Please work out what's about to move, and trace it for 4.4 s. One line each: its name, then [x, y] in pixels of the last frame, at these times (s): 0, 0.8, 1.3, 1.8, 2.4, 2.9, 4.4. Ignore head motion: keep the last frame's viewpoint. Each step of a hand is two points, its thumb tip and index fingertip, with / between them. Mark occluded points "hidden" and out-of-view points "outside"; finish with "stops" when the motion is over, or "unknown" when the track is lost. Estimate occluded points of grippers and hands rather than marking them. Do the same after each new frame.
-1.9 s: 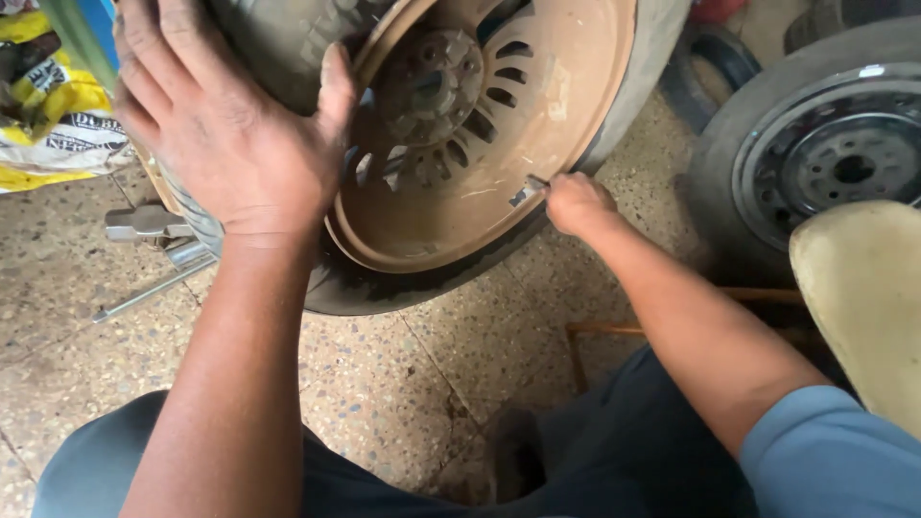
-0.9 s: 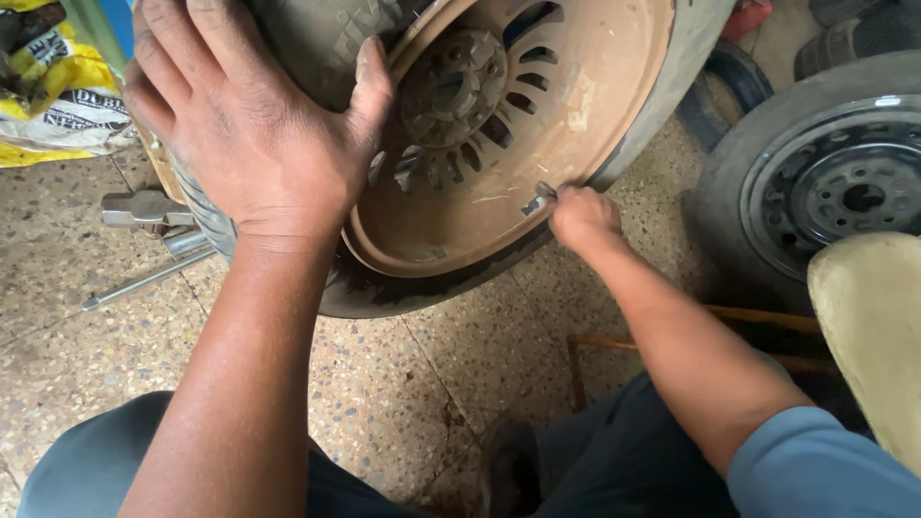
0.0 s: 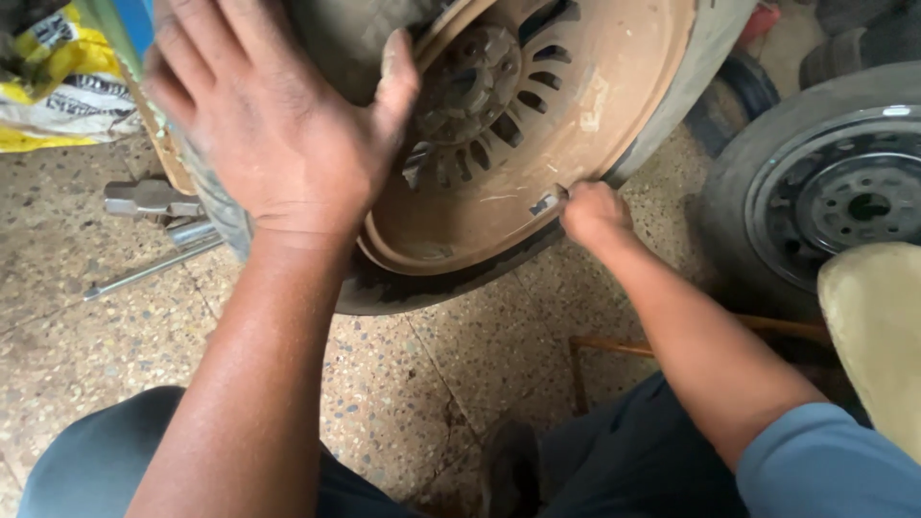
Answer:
car wheel with dusty brown rim: [460, 89] [436, 87] [432, 85] [434, 83] [443, 84] stops

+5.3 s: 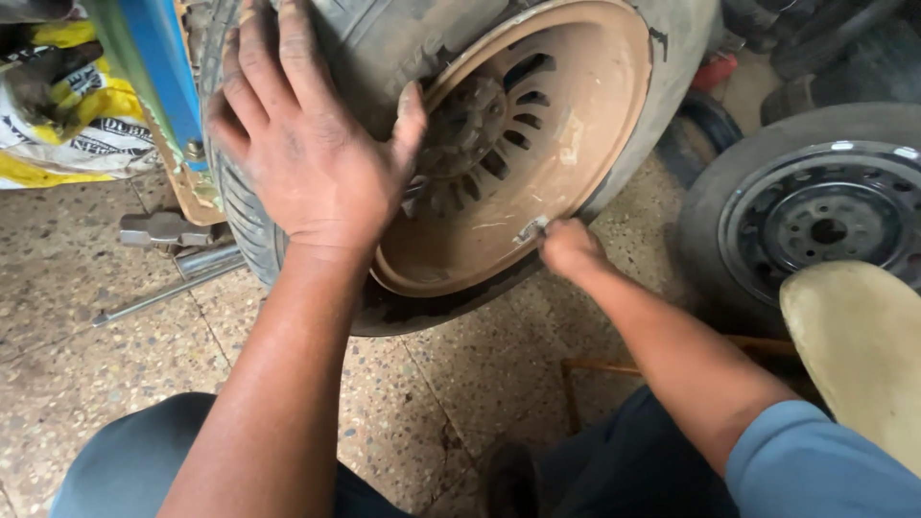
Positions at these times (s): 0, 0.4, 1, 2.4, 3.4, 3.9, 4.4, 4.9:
thin metal scraper blade: [540, 227] [548, 231] [544, 233] [543, 227] [549, 224] [552, 219] stops
right hand: [542, 242]/[551, 241] [544, 239]/[553, 241] [549, 240]/[554, 240] [538, 237]/[549, 238] [547, 240]/[555, 240] [548, 235]/[556, 236] [548, 220]/[559, 226] [548, 229]/[560, 233]

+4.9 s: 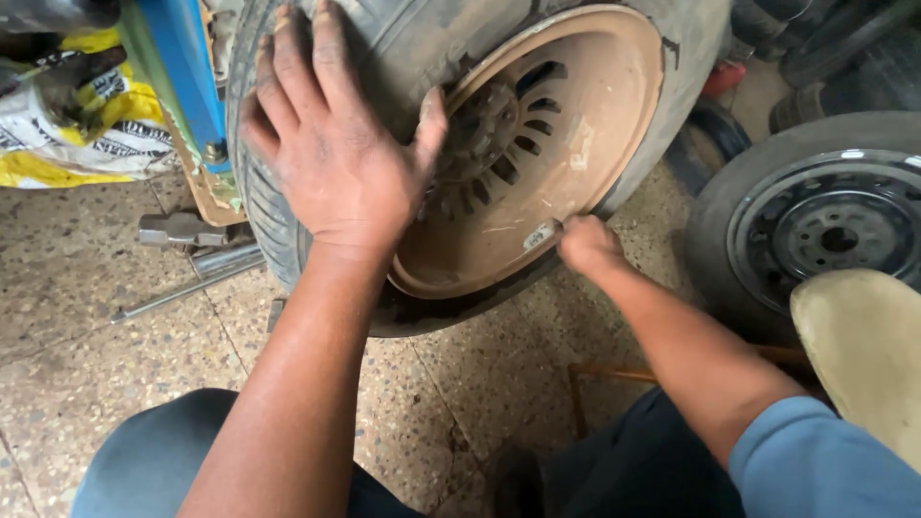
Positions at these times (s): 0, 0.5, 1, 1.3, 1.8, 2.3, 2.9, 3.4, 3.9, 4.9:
thin metal scraper blade: [558, 224] [555, 229] [543, 234] [551, 226] [557, 230] [558, 228] [549, 229] [553, 223] [554, 221] [538, 239]

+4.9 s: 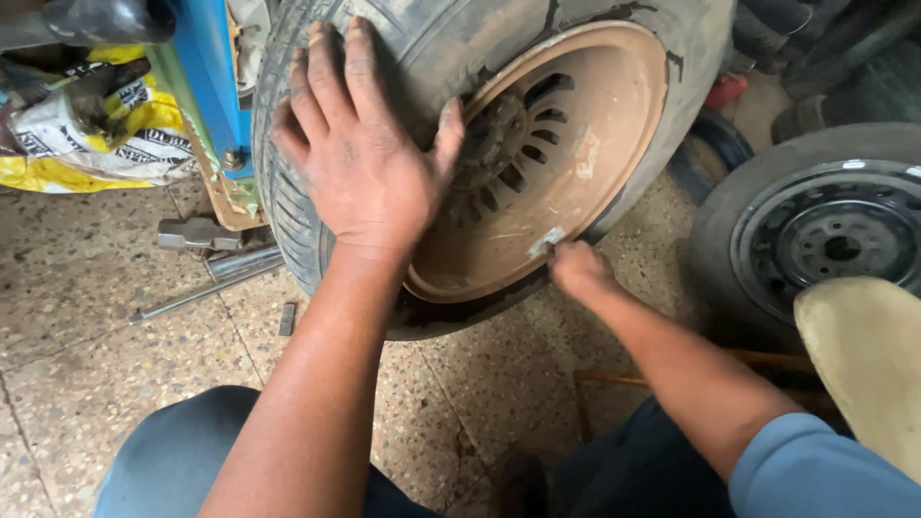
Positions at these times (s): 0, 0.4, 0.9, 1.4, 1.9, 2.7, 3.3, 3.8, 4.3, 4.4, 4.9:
car wheel with dusty brown rim: [486, 137] [497, 136] [522, 136] [593, 143] [615, 184] [612, 180] [608, 161] [654, 111] [723, 20] [713, 4] outside
thin metal scraper blade: [550, 248] [563, 239] [562, 239] [399, 386] [346, 352] [246, 290] [246, 290] [246, 290] [246, 290] [246, 290] hidden
left hand: [450, 104]/[344, 21] [454, 106]/[350, 18] [471, 101]/[361, 3] [493, 107]/outside [506, 112]/[436, 29] [512, 99]/[459, 34] [512, 80]/[460, 7] outside outside outside [627, 17]/outside
right hand: [556, 248]/[568, 252] [558, 251]/[561, 253] [543, 250]/[544, 252] [420, 402]/[405, 382] [519, 317]/[508, 287] [428, 261]/[430, 248] [599, 229]/[590, 212] outside unknown

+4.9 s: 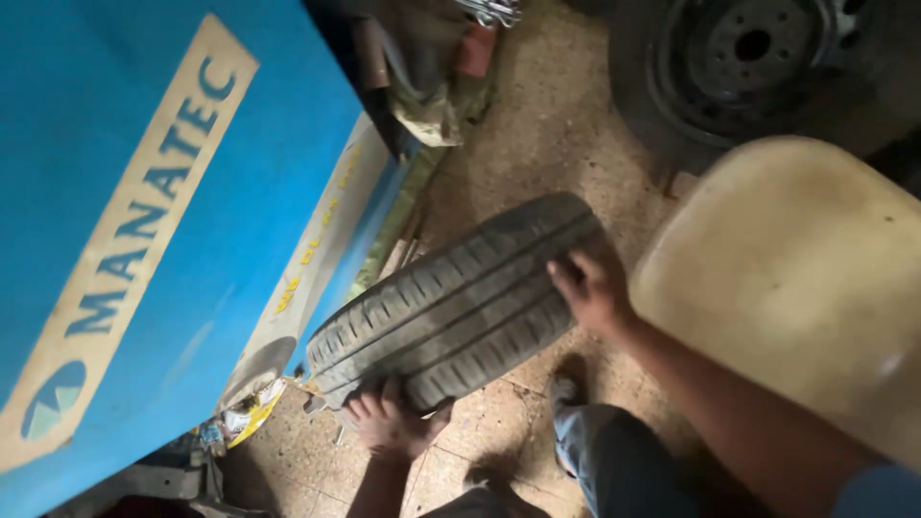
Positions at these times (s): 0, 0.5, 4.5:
car wheel with dusty brown rim: [453, 305] [468, 315] outside
left hand: [450, 396]/[388, 369] [418, 320]/[373, 308] outside
right hand: [549, 265]/[571, 271] [565, 404]/[575, 402] outside

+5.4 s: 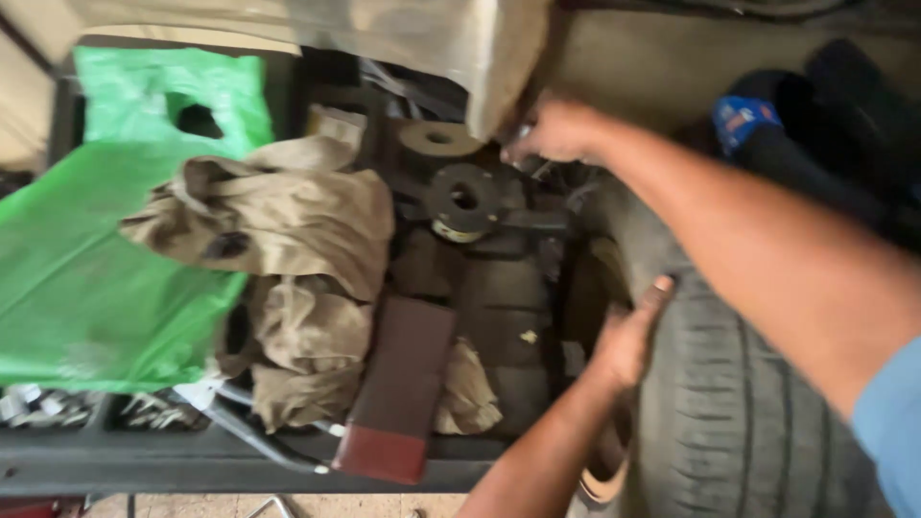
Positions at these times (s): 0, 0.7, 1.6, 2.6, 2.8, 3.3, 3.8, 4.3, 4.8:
car wheel with dusty brown rim: [734, 360] [638, 358] [652, 371] [719, 385] [694, 375] [619, 395] [567, 349] [618, 363] [661, 400]
dark metal centering cone: [521, 150] [773, 353] [719, 350] hidden hidden hidden hidden hidden hidden
black balancer wing nut with handles: [462, 201] [462, 201] [462, 201] [462, 201] [459, 237] outside [782, 389] [744, 385] [823, 395]
left hand: [661, 284]/[635, 300] [549, 275]/[577, 274] [563, 282]/[591, 276] [594, 308]/[618, 320] [595, 310]/[616, 325] [524, 293]/[555, 289] [487, 295]/[504, 293] [525, 311]/[535, 302] [590, 314]/[588, 305]
right hand: [511, 160]/[525, 136] [770, 348]/[768, 347] [723, 357]/[703, 350] [542, 276]/[512, 198] [530, 255]/[507, 196] outside [756, 441]/[759, 429] [715, 424]/[727, 429] [754, 350]/[713, 345]

